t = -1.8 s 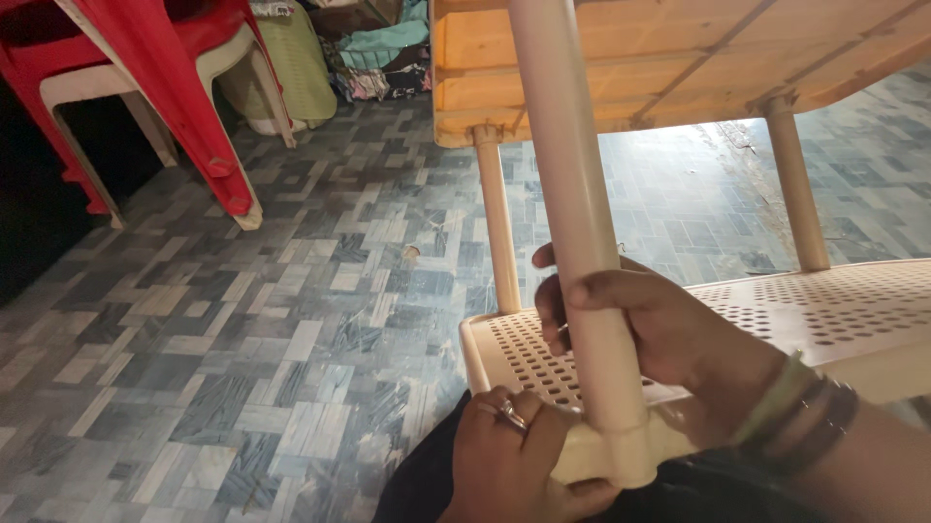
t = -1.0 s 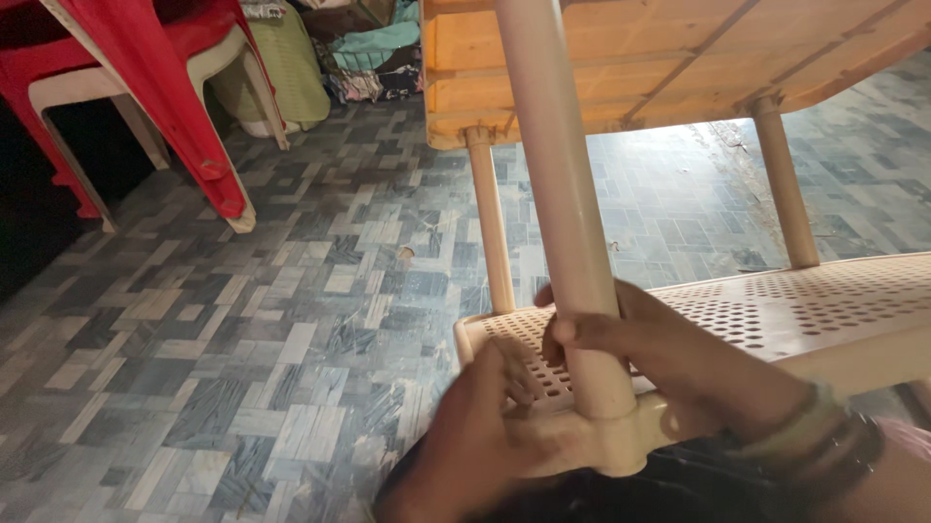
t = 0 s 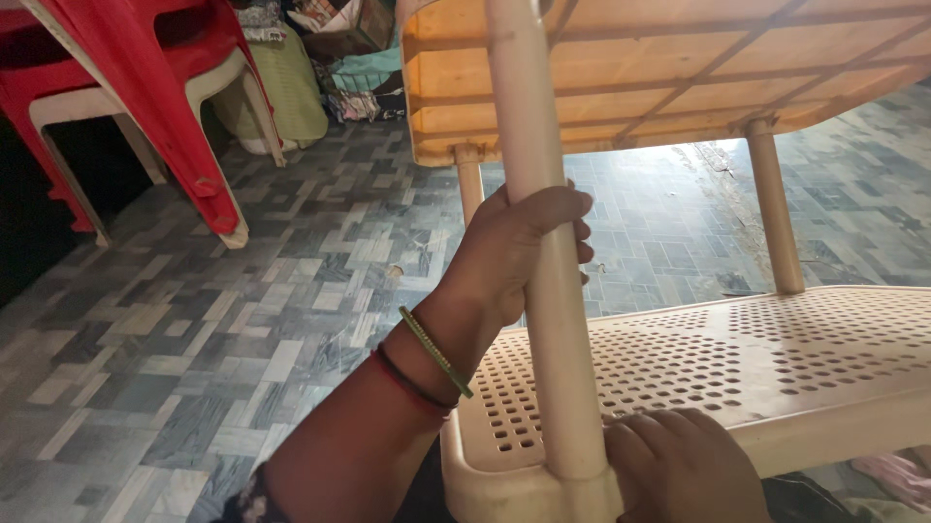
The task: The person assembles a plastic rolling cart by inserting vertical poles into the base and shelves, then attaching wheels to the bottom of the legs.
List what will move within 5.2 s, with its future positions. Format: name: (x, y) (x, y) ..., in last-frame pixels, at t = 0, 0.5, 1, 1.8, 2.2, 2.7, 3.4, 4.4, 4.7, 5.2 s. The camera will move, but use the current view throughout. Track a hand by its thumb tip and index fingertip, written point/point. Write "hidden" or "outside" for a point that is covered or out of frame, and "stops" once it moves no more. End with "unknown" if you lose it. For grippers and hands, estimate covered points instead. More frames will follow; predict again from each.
beige plastic two-shelf cart: (684, 247) (698, 230) (694, 237) (696, 250) (702, 234) (673, 239) (653, 235) (651, 233) (644, 248) (649, 266)
beige plastic pole: (541, 225) (546, 210) (552, 217) (550, 214) (556, 203) (544, 224) (531, 211) (540, 224) stops
left hand: (582, 199)/(572, 197) (579, 188)/(573, 188) (585, 170)/(578, 176) (579, 163)/(575, 165) (588, 139)/(579, 152) (597, 423)/(537, 321) (544, 470)/(516, 421) (555, 499)/(520, 429) (558, 481)/(526, 432) (557, 471)/(529, 418)
right hand: (617, 472)/(609, 419) (623, 444)/(610, 408) (630, 433)/(623, 407) (629, 422)/(625, 397) (627, 434)/(616, 387) (612, 462)/(593, 391) (509, 326)/(522, 309) (531, 349)/(514, 315) (525, 339)/(538, 311) (515, 343)/(530, 315)

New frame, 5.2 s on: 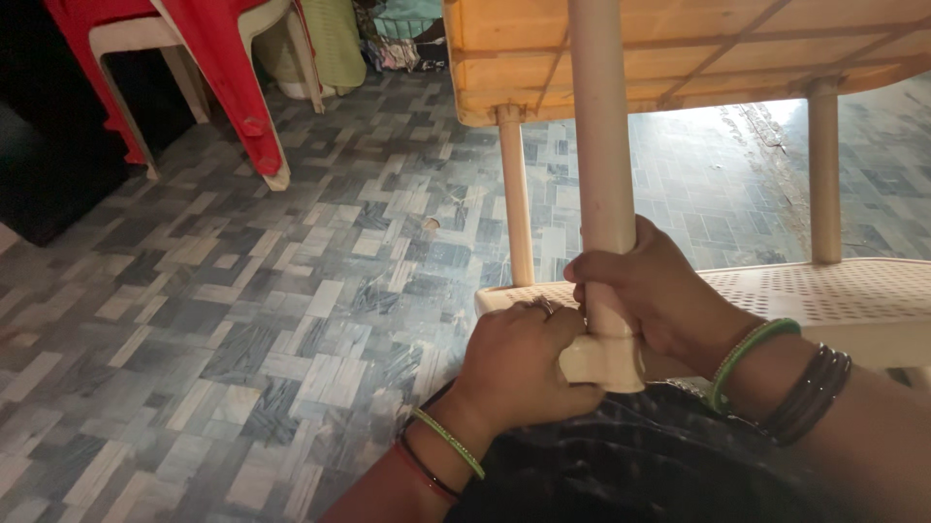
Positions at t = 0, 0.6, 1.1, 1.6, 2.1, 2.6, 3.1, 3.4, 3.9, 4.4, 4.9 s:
beige plastic two-shelf cart: (713, 196) (714, 187) (728, 179) (738, 194) (738, 195) (741, 189) (743, 185) (738, 186) (735, 172) (731, 152) (735, 146)
beige plastic pole: (604, 153) (596, 149) (599, 140) (610, 190) (598, 187) (589, 163) (592, 158) (597, 138) (600, 101) (590, 87) (583, 68)
left hand: (597, 389)/(573, 340) (594, 387)/(570, 335) (592, 385)/(566, 343) (560, 395)/(555, 386) (556, 398)/(553, 374) (566, 416)/(557, 355) (584, 414)/(566, 347) (598, 378)/(571, 313) (605, 319)/(575, 270) (596, 281)/(567, 235) (593, 230)/(559, 192)
right hand: (567, 267)/(580, 246) (578, 262)/(565, 231) (576, 251)/(600, 215) (589, 337)/(625, 260) (632, 375)/(651, 305) (686, 389)/(703, 340) (733, 401)/(759, 335) (730, 358)/(755, 300) (729, 307)/(746, 251) (723, 266)/(736, 215) (716, 221)/(728, 175)

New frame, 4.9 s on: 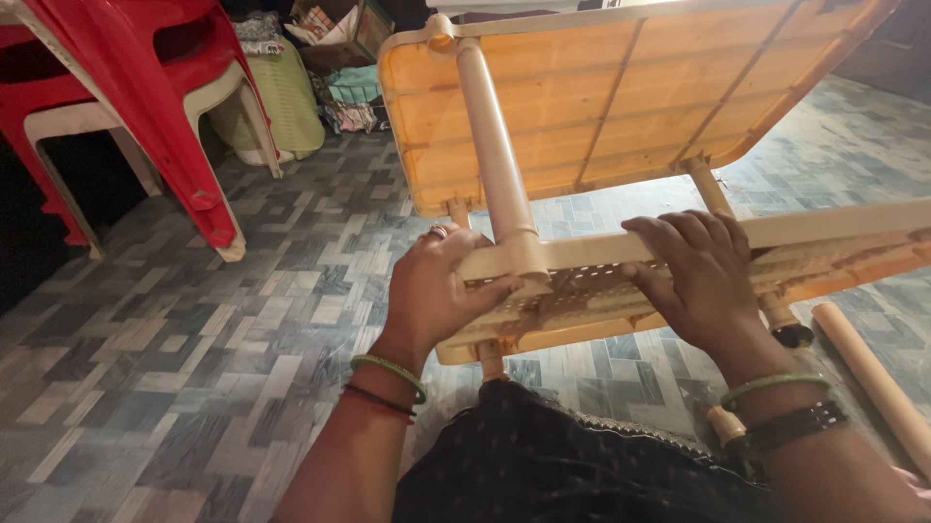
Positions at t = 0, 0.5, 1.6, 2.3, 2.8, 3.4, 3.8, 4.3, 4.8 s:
beige plastic two-shelf cart: (640, 196) (635, 191) (632, 190) (599, 213) (603, 217) (613, 223) (612, 246) (607, 235) (616, 206)
beige plastic pole: (492, 142) (483, 131) (478, 124) (467, 135) (475, 125) (490, 127) (496, 131) (502, 136) (476, 143)
black caster wheel with beige sleeve: (492, 369) (492, 370) (490, 368) (499, 400) (507, 405) (513, 409) (518, 420) (517, 410) (600, 392)
left hand: (517, 285)/(485, 251) (503, 245)/(467, 210) (493, 224)/(465, 205) (479, 206)/(454, 189) (532, 354)/(486, 305) (479, 368)/(447, 368) (477, 366)/(459, 365) (458, 357)/(451, 363) (538, 338)/(523, 347)
right hand: (626, 267)/(632, 225) (607, 231)/(618, 194) (589, 215)/(602, 179) (587, 204)/(603, 162) (546, 343)/(560, 284) (551, 398)/(552, 369) (525, 424)/(543, 395) (504, 429)/(528, 412) (590, 409)/(608, 393)

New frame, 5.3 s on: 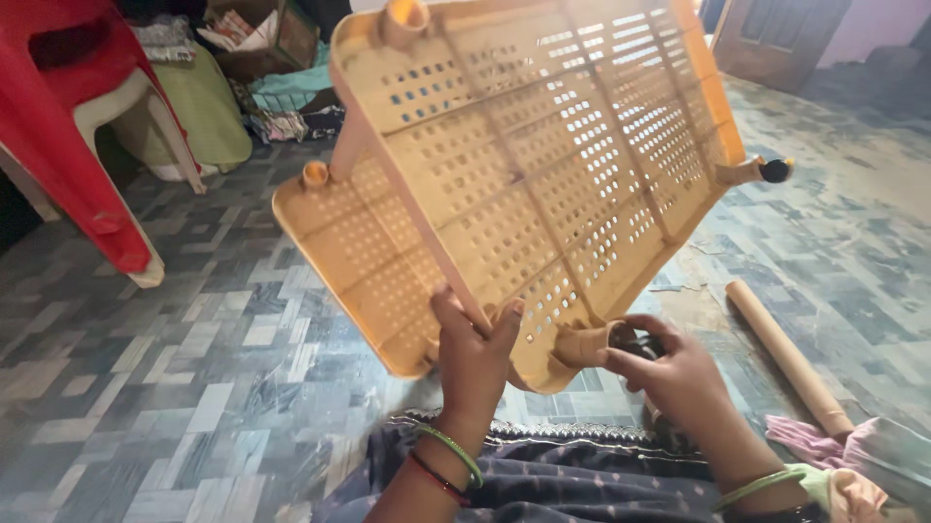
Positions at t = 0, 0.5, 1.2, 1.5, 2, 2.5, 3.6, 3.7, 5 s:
beige plastic two-shelf cart: (516, 189) (473, 195) (449, 197) (438, 201) stops
beige plastic pole: (349, 145) (309, 242) (320, 287) (327, 295) stops
black caster wheel with beige sleeve: (611, 346) (610, 280) (536, 220) (534, 225) (540, 226) (539, 222) (531, 224) (532, 225) (536, 219)
left hand: (517, 306)/(463, 279) (566, 305)/(538, 282) (527, 277)/(482, 238) (505, 226)/(508, 211) (500, 214)/(505, 217) (512, 222)/(509, 223) (523, 230)/(532, 218) (523, 233)/(531, 219) (550, 255)/(505, 234)
right hand: (607, 357)/(616, 330) (593, 278)/(597, 269) (515, 218)/(540, 208) (568, 226)/(556, 205) (497, 244)/(544, 214) (497, 241)/(517, 232) (504, 257)/(527, 221) (507, 257)/(535, 221) (532, 287)/(550, 223)

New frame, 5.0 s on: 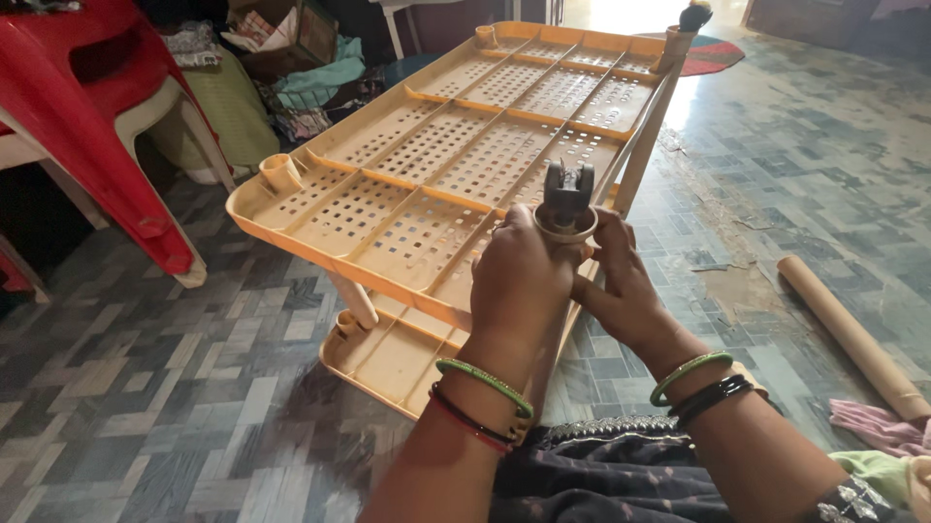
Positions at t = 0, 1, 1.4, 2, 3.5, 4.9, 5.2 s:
beige plastic two-shelf cart: (458, 196) (457, 195) (461, 201) (471, 199) (470, 176) (465, 177) (462, 195)
black caster wheel with beige sleeve: (564, 211) (559, 214) (549, 215) (564, 216) (559, 216) (531, 229) (549, 218)
left hand: (580, 248)/(532, 227) (576, 259)/(569, 228) (590, 245)/(543, 209) (563, 266)/(609, 217) (536, 265)/(571, 247) (530, 130)/(548, 173) (519, 162)/(565, 170)
right hand: (563, 282)/(579, 214) (549, 294)/(584, 248) (550, 292)/(577, 246) (534, 298)/(564, 242) (532, 296)/(561, 231) (534, 285)/(570, 221) (551, 197)/(556, 181)

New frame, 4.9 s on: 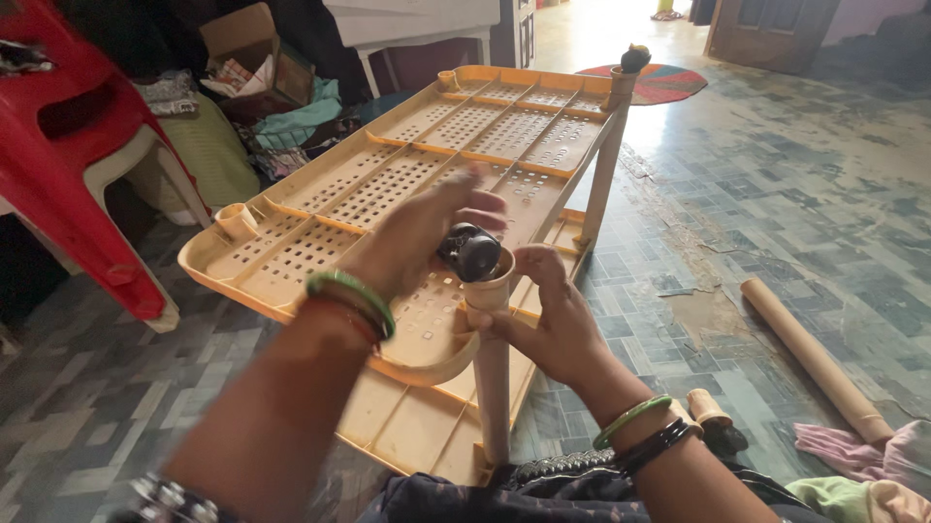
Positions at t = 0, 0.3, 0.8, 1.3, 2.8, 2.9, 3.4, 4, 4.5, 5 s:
beige plastic two-shelf cart: (415, 218) (408, 237) (408, 237) (408, 237) (417, 231) stops
black caster wheel with beige sleeve: (480, 266) (493, 256) (489, 259) (496, 259) (513, 255) (512, 256) (510, 250) stops
left hand: (470, 173)/(495, 211) (459, 204)/(508, 209) (455, 231)/(498, 236) (450, 213)/(484, 206) (451, 218)/(488, 230) (451, 218)/(489, 232) (455, 220)/(490, 235) (465, 217)/(501, 230) (473, 214)/(509, 228) (473, 220)/(507, 233)
right hand: (485, 321)/(518, 256) (490, 238)/(498, 220) (488, 228)/(477, 241) (514, 210)/(481, 226) (468, 277)/(519, 247) (470, 279)/(513, 246) (493, 297)/(497, 242) (497, 296)/(499, 242) (490, 290)/(522, 247) (508, 287)/(504, 246)

